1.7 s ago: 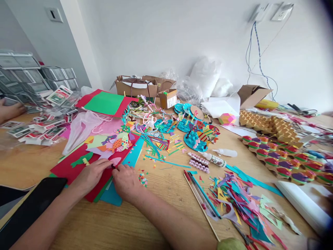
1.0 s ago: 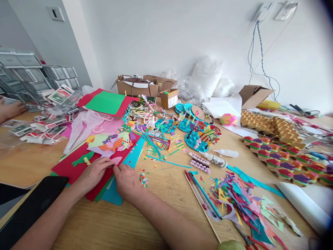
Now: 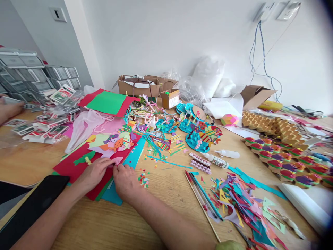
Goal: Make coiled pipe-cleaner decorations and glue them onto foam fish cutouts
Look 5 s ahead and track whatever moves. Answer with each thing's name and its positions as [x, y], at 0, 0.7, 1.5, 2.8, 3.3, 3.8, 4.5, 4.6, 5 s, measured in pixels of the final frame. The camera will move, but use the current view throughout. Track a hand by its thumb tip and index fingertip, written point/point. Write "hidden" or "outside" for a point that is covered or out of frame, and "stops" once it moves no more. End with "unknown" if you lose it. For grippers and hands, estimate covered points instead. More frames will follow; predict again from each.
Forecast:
left hand: [106, 166]/[116, 162] [106, 166]/[117, 164] [105, 166]/[116, 165] [115, 164]/[116, 166] [114, 162]/[116, 164] stops
right hand: [117, 175]/[114, 168] [118, 175]/[115, 169] [117, 175]/[114, 168] [120, 179]/[117, 176] [123, 178]/[117, 173] [122, 179]/[118, 176] [118, 175]/[115, 172] stops

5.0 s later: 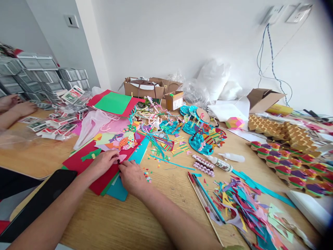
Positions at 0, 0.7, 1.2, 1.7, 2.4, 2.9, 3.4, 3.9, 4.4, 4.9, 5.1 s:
right hand: [122, 172]/[119, 171] [111, 180]/[118, 169] [121, 175]/[119, 172] [119, 175]/[119, 172] [123, 171]/[121, 169] [125, 169]/[121, 168] [122, 171]/[121, 170] [123, 173]/[121, 173] [121, 174]/[120, 174] [120, 176]/[119, 177] [119, 176]/[118, 177]

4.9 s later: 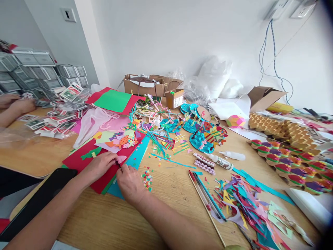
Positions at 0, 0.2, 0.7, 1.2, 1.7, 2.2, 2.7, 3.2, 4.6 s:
orange dotted foam fish cutout: [124, 140] [124, 140] [124, 140] [124, 140] [124, 140] [124, 140] [124, 140] [125, 136] [181, 180]
left hand: [115, 161]/[118, 163] [115, 162]/[119, 163] [115, 161]/[118, 163] [115, 161]/[119, 163] [115, 159]/[117, 162] [113, 159]/[116, 161] [109, 152]/[113, 152] [125, 142]/[125, 138] [167, 180]/[173, 182]
right hand: [120, 175]/[119, 176] [120, 175]/[119, 175] [123, 165]/[119, 166] [120, 169]/[118, 166] [120, 169]/[118, 168] [121, 169]/[118, 166] [135, 172]/[131, 171] [170, 195]/[159, 193] [183, 182]/[183, 183]

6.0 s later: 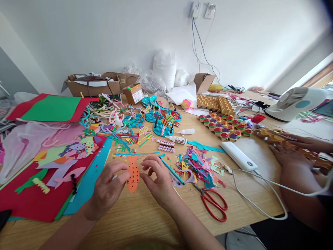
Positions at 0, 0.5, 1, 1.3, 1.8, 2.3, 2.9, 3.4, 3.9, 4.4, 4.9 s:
orange dotted foam fish cutout: [133, 174] [132, 168] [136, 180] [138, 182] stops
small white glue bottle with yellow label: [187, 131] [187, 131] [187, 131] [187, 131] [187, 131] [187, 131] [187, 131] [207, 117] [166, 165] [156, 186] [154, 184]
left hand: [123, 174]/[132, 177] [121, 168]/[124, 163] [123, 172]/[125, 167] [130, 185]/[139, 189] [131, 187]/[142, 187] [130, 186]/[142, 185] [131, 186]/[140, 184] [131, 188]/[141, 184] [129, 187]/[140, 187] [129, 186]/[139, 187] [129, 185]/[139, 189]
right hand: [144, 174]/[142, 167] [143, 166]/[135, 166] [140, 182]/[139, 178] [142, 182]/[140, 180] [180, 147]/[177, 141] [195, 137]/[191, 131] [188, 132]/[189, 130] [207, 125]/[208, 120] [171, 176]/[166, 168] [160, 191]/[158, 188] [155, 189]/[153, 179]

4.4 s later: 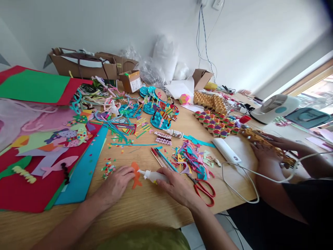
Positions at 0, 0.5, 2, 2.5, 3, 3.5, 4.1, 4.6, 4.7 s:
small white glue bottle with yellow label: [155, 176] [153, 174] [154, 174] [155, 173] [156, 172] [152, 164] [148, 164] [150, 167] [150, 167]
left hand: [127, 176]/[136, 177] [127, 175]/[136, 179] [130, 178]/[137, 181] stops
right hand: [159, 181]/[156, 178] [154, 179]/[152, 170] [153, 178]/[152, 172] [155, 178]/[154, 172] [154, 174]/[158, 165] [147, 168]/[151, 162] [142, 169]/[148, 164] [144, 171]/[149, 167] [145, 170]/[150, 166]

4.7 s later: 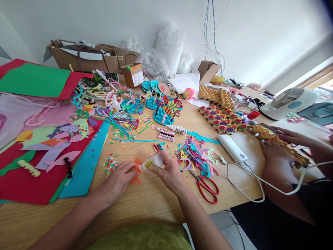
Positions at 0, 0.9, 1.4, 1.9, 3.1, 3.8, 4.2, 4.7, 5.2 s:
small white glue bottle with yellow label: [152, 163] [156, 159] [156, 161] [155, 160] [151, 158] [150, 155] [149, 156] [151, 156] [148, 157]
right hand: [147, 167]/[153, 163] [153, 162]/[159, 158] [152, 165]/[156, 158] [149, 165]/[153, 159] [144, 165]/[148, 157] [144, 164]/[148, 157] [143, 162]/[148, 155] [145, 163]/[150, 155] [143, 163]/[147, 156]

